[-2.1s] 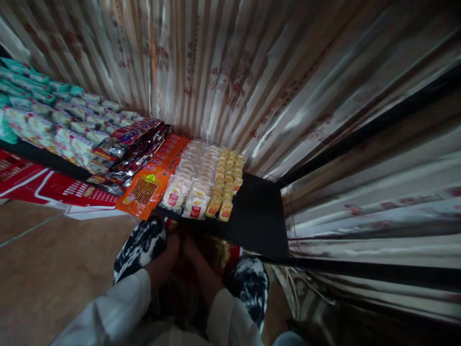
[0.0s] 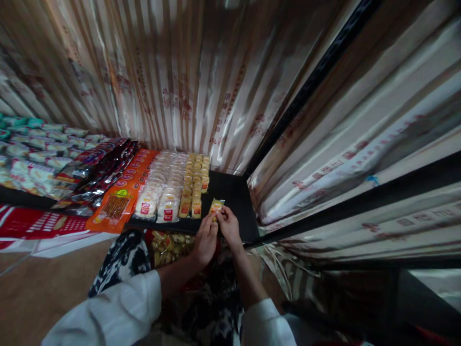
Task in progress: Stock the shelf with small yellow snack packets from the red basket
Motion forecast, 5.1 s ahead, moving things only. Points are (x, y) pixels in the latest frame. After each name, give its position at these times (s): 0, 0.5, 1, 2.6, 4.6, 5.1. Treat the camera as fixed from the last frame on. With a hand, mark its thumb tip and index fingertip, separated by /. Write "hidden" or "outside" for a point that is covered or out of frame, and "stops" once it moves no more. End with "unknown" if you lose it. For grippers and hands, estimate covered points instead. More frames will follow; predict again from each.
small yellow snack packet: (215, 210) (209, 192) (208, 189) stops
left hand: (214, 222)/(217, 213) (215, 204)/(211, 196) unknown
right hand: (217, 211)/(217, 207) (211, 194)/(211, 192) (208, 192)/(210, 186) (211, 213)/(211, 210) unknown

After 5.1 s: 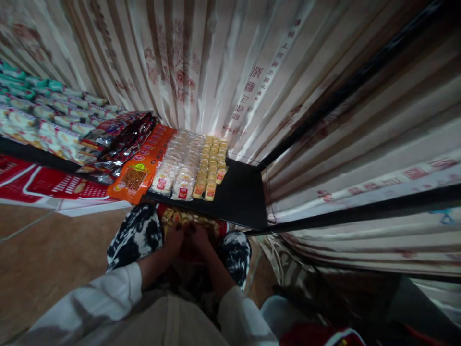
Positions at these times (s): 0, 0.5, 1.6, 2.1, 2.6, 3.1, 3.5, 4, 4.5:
small yellow snack packet: hidden (208, 218) (222, 181) stops
right hand: (186, 229)/(184, 224) (207, 225)/(209, 219) (221, 187)/(222, 179) (221, 189)/(223, 180) (223, 201)/(223, 197) (211, 201)/(213, 192) (211, 198)/(211, 195) (211, 195)/(210, 195) (220, 185)/(223, 181)

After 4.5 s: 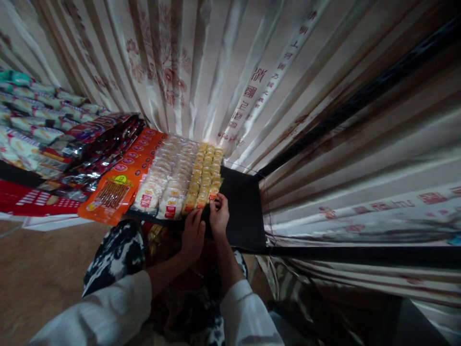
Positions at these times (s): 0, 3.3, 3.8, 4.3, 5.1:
small yellow snack packet: hidden (174, 270) (183, 269) (212, 245) (239, 171)
left hand: (201, 223)/(201, 210) (171, 259)/(172, 248) (177, 260)/(181, 246) (205, 240)/(210, 225) (241, 172)/(241, 170)
right hand: (213, 201)/(217, 195) (176, 277)/(174, 268) (185, 283)/(184, 270) (211, 259)/(212, 246) (238, 179)/(237, 174)

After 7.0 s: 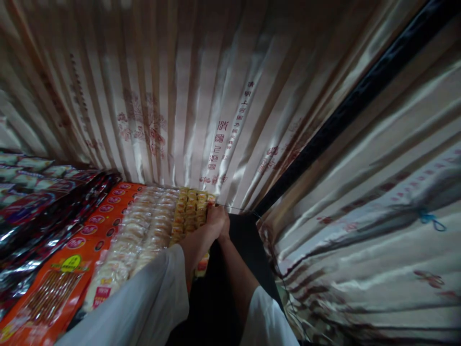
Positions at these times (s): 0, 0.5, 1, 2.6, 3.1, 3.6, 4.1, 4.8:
small yellow snack packet: hidden (216, 273) (216, 273) (216, 273) (216, 273) (216, 273) (208, 274) (231, 286)
small yellow snack packet: (202, 264) (202, 264) (202, 264) (214, 209) (212, 210) stops

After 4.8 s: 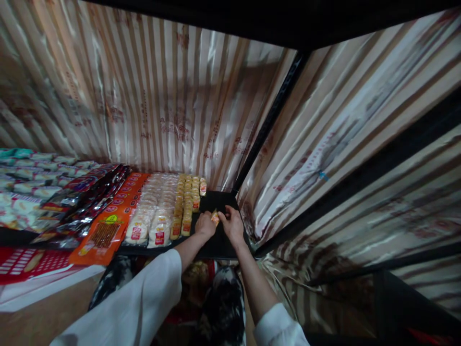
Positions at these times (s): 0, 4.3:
small yellow snack packet: (215, 218) (202, 193)
left hand: (214, 220)/(212, 218) (158, 295)/(165, 284)
right hand: (220, 213)/(224, 207) (180, 293)/(177, 282)

